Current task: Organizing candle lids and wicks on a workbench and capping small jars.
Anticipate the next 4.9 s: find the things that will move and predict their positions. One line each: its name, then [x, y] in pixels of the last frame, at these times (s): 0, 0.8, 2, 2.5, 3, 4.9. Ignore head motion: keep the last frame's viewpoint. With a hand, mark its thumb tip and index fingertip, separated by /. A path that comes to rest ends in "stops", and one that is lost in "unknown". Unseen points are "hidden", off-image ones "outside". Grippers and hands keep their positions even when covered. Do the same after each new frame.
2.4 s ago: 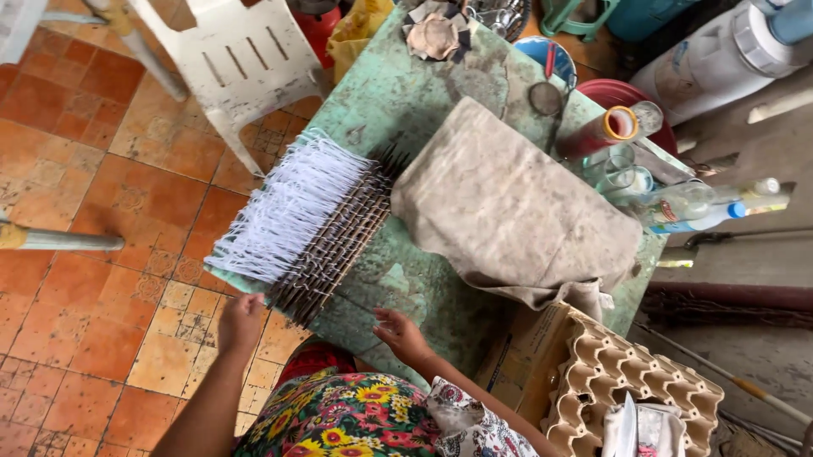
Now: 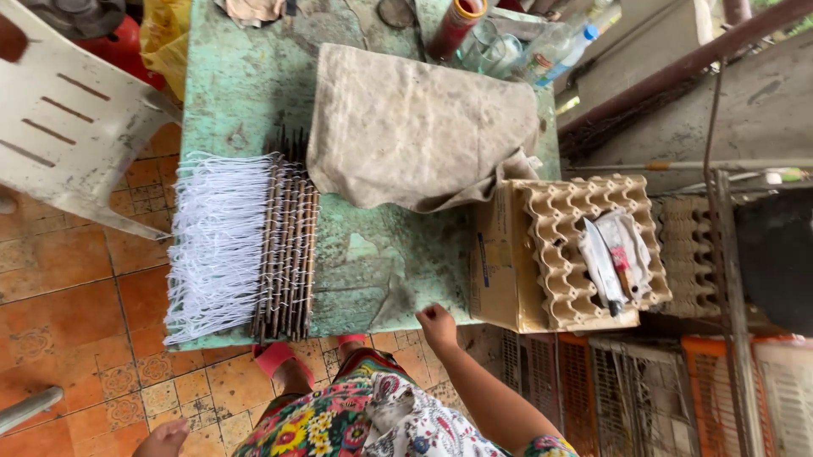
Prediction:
left hand: [189, 413]/[185, 420] [209, 404]/[203, 409] [229, 444]/[228, 448] outside [191, 450]/outside outside
right hand: [418, 313]/[422, 318] [455, 203]/[474, 197] [380, 299]/[390, 261] [371, 336]/[376, 289] [378, 318]/[378, 291] [284, 412]/[291, 397]

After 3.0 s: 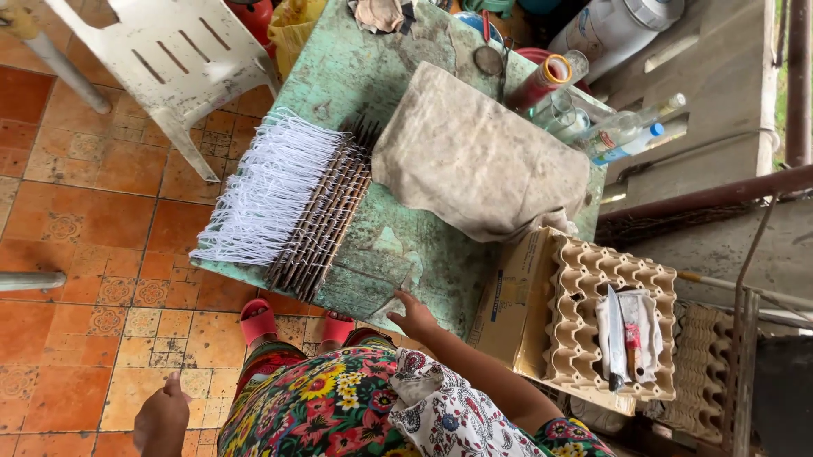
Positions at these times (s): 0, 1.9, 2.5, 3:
left hand: [172, 366]/[194, 407] outside outside outside
right hand: [386, 313]/[393, 291] [267, 367]/[277, 358] [94, 239]/[113, 233] [130, 235]/[147, 230]

